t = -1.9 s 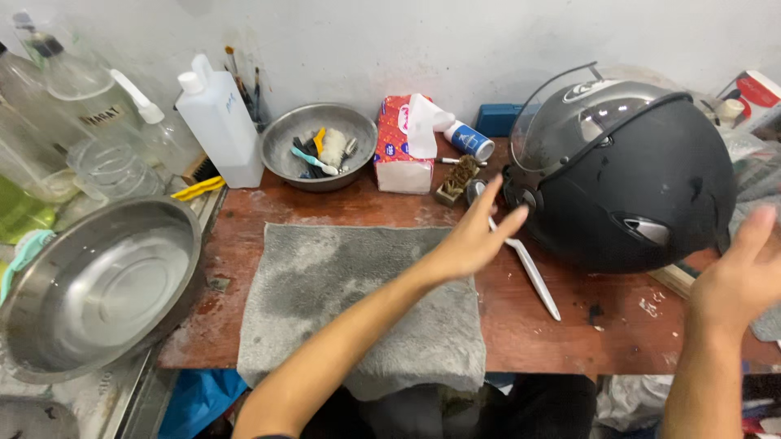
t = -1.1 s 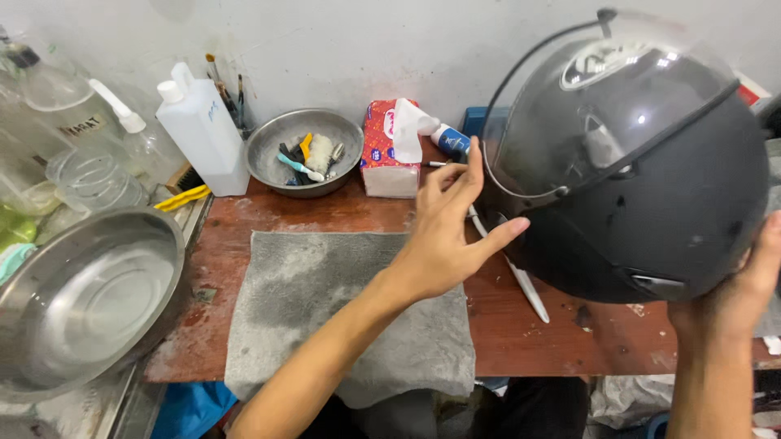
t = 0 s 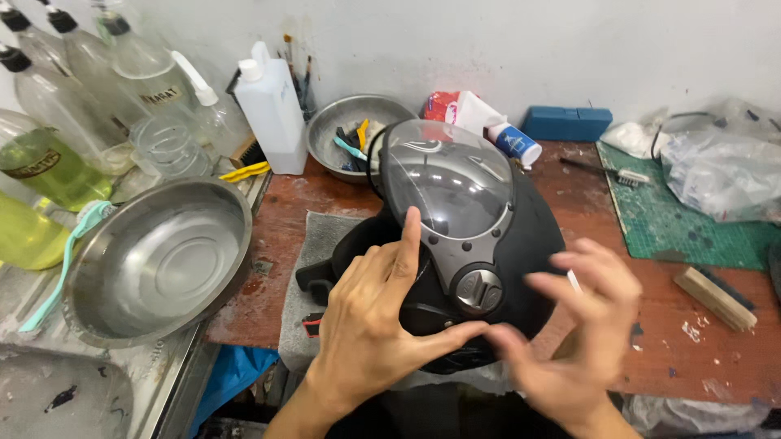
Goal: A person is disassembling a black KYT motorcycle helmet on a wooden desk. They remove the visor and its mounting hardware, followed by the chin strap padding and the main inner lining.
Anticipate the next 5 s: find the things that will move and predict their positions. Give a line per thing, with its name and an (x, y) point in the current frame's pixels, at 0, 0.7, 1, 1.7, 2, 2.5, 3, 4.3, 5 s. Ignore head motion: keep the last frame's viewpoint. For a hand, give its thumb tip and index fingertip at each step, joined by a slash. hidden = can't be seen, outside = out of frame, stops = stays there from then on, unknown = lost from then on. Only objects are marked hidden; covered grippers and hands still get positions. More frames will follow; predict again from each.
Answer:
black KYT motorcycle helmet: (449, 256) (439, 244) (439, 241) (436, 235) stops
clear helmet visor: (447, 189) (439, 184) (441, 184) (433, 175) stops
round silver visor screw knob: (478, 290) (470, 278) (479, 282) (473, 263) (472, 263) (470, 263) hidden (470, 265) (470, 269)
right hand: (491, 333)/(539, 284) (485, 306)/(492, 271) (467, 314)/(501, 274) (464, 308)/(501, 226) (472, 309)/(496, 245) (475, 312)/(479, 264) (484, 323)/(454, 279) (459, 326)/(474, 259) (459, 319)/(467, 247)

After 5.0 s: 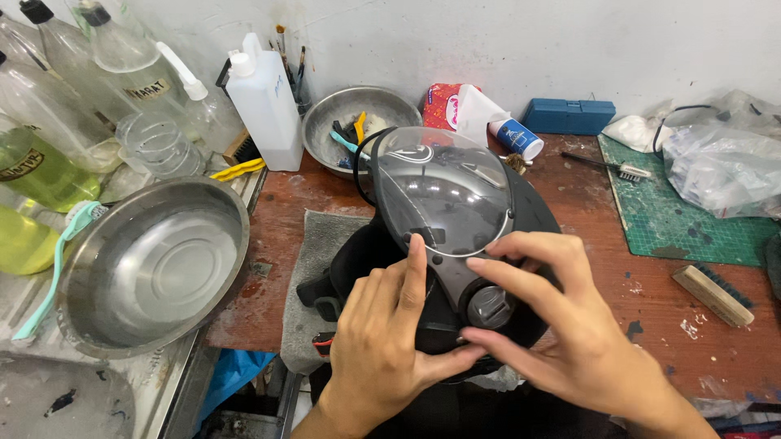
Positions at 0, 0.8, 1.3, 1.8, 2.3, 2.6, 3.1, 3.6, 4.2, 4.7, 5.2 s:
clear helmet visor: (442, 198) (435, 193) (439, 194) (438, 196) (441, 198) (444, 199) (446, 198) (450, 203) (449, 203) (461, 197) (462, 190)
round silver visor screw knob: (488, 306) (483, 301) (487, 302) (540, 297) (602, 252) stops
round black visor pivot disc: (486, 302) (480, 296) (484, 297) (481, 302) (484, 302) (486, 305) (488, 305) (496, 308) (502, 306) (504, 304) (528, 282)
left hand: (491, 350)/(416, 249) (494, 342)/(410, 242) (493, 348)/(413, 241) (496, 343)/(412, 245) (497, 343)/(415, 248) (498, 346)/(417, 250) (499, 353)/(384, 249) (429, 291)/(428, 260) (430, 263)/(426, 267) (447, 257)/(442, 268) (479, 280)/(461, 251)
right hand: (469, 339)/(478, 267) (519, 319)/(513, 262) (476, 353)/(496, 270) (544, 319)/(558, 281) (600, 268)/(605, 248) (581, 247)/(590, 221) (532, 289)/(541, 261) (474, 343)/(512, 294) (478, 332)/(519, 286) (477, 331)/(526, 293) (507, 306)/(543, 259)

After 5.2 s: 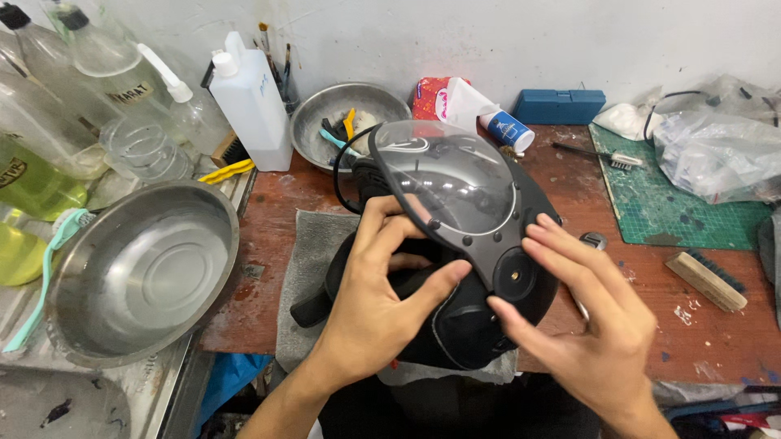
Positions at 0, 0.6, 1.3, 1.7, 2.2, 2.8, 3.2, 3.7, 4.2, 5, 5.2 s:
black KYT motorcycle helmet: (444, 248) (447, 243) (441, 232) (442, 232) (428, 251) (438, 245) (435, 242) (425, 243) (424, 240) (412, 243) (424, 243)
clear helmet visor: (444, 185) (455, 173) (438, 157) (426, 158) (394, 195) (406, 193) (403, 183) (395, 176) (392, 168) stops
round black visor pivot disc: (514, 276) (532, 249) (515, 227) (505, 226) (458, 286) (474, 286) (474, 263) (447, 258) (432, 247) (473, 245) (590, 193)
left hand: (463, 276)/(444, 247) (498, 265)/(472, 224) (473, 239)/(453, 205) (459, 238)/(438, 210) (419, 304)/(385, 252) (437, 301)/(399, 256) (443, 282)/(400, 235) (419, 265)/(390, 224) (405, 253)/(382, 213) (393, 245)/(371, 206) (391, 252)/(369, 208)
right hand: (494, 301)/(527, 252) (532, 278)/(541, 232) (526, 265)/(526, 226) (517, 265)/(514, 217) (461, 326)/(473, 255) (471, 328)/(486, 258) (476, 303)/(485, 242) (496, 270)/(456, 249) (470, 262)/(438, 243) (521, 250)/(474, 222) (599, 211)/(594, 212)

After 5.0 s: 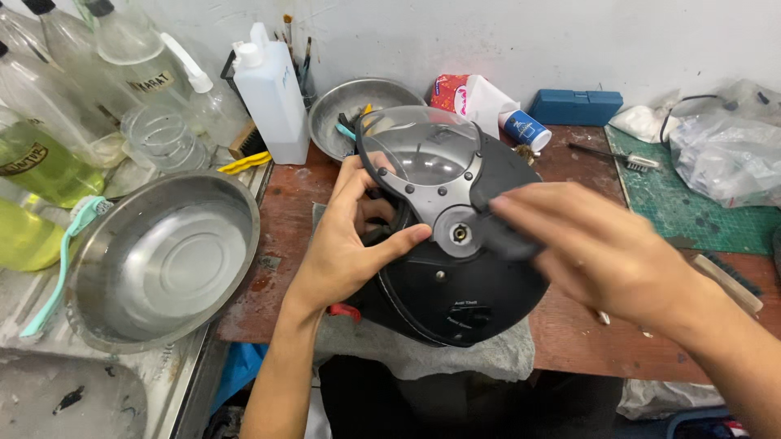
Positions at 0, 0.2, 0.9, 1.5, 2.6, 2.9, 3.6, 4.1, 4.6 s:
black KYT motorcycle helmet: (444, 234) (456, 234) (471, 233) (462, 241) (481, 249) (477, 251) (461, 279) (507, 261) (508, 275)
clear helmet visor: (421, 154) (423, 157) (439, 157) (452, 167) (445, 179) (443, 184) (418, 250) (448, 227) (457, 261)
round black visor pivot disc: (510, 235) (617, 191) (620, 208) (623, 220) stops
left hand: (426, 235)/(403, 196) (424, 242)/(402, 199) (440, 256)/(418, 212) (450, 280)/(428, 233) (443, 280)/(414, 237) (444, 288)/(416, 248) (385, 375)/(368, 340) (336, 300)/(362, 244) (298, 273)/(370, 241)
right hand: (554, 243)/(510, 214) (624, 209)/(618, 210) (541, 273)/(555, 185) (494, 284)/(507, 245) (623, 240)/(619, 228) (617, 217)/(611, 205) (578, 224)/(517, 219) (738, 365)/(679, 236) (694, 412)/(668, 299)

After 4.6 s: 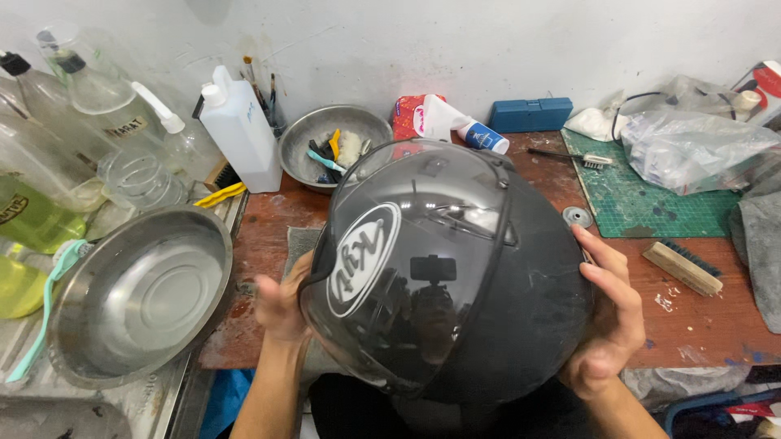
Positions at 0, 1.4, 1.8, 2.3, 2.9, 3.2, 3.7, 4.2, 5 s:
black KYT motorcycle helmet: (449, 271) (409, 264) (394, 258) (392, 255) (391, 256) (393, 255) (395, 253) (391, 254) (386, 251)
clear helmet visor: (403, 262) (358, 243) (338, 247) (333, 267) (302, 239) (301, 239) (341, 261) (337, 262) (332, 267)
round silver visor screw knob: hidden (469, 217) (442, 221) (422, 219) (456, 213) (460, 215) (445, 221) (441, 218) (433, 204)
left hand: (262, 289)/(332, 254) (330, 226)/(370, 197) (384, 195)/(385, 177) (412, 180)/(396, 184) (445, 177)/(412, 185) (453, 179)/(419, 195) (437, 173)/(418, 193) (430, 171)/(412, 193) (421, 163)/(399, 185)
right hand: (603, 374)/(584, 278) (465, 369)/(501, 322) (435, 370)/(471, 322) (426, 240)/(440, 205) (455, 218)/(482, 230) (460, 206)/(482, 228) (460, 239)/(451, 218) (441, 240)/(457, 209) (442, 237)/(435, 198)

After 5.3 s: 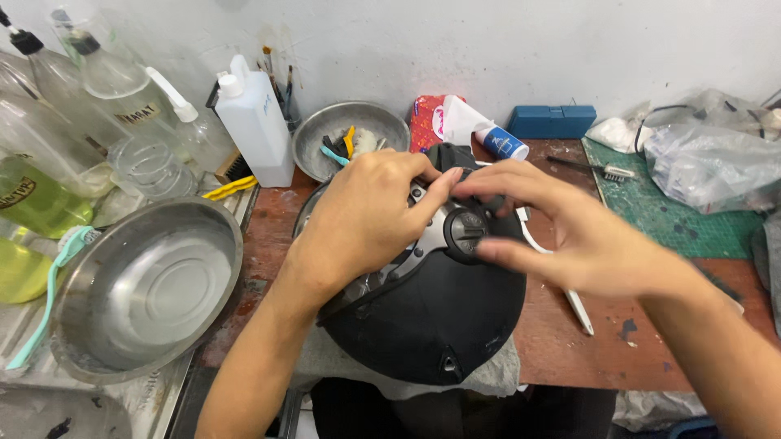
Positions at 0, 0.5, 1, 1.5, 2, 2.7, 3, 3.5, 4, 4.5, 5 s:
left hand: (455, 182)/(435, 204) (453, 183)/(429, 197) (451, 180)/(428, 195) (453, 184)/(429, 194) (451, 185)/(429, 195) (458, 178)/(434, 195) (464, 183)/(438, 195) (465, 184)/(442, 196) (470, 186)/(444, 195) (465, 184)/(440, 198) (464, 186)/(440, 196)
right hand: (483, 257)/(454, 197) (467, 257)/(463, 192) (484, 248)/(470, 188) (486, 255)/(476, 198) (470, 261)/(461, 213) (471, 274)/(463, 200) (481, 265)/(465, 216) (486, 277)/(458, 224) (503, 273)/(462, 247) (508, 270)/(460, 212) (500, 265)/(459, 235)

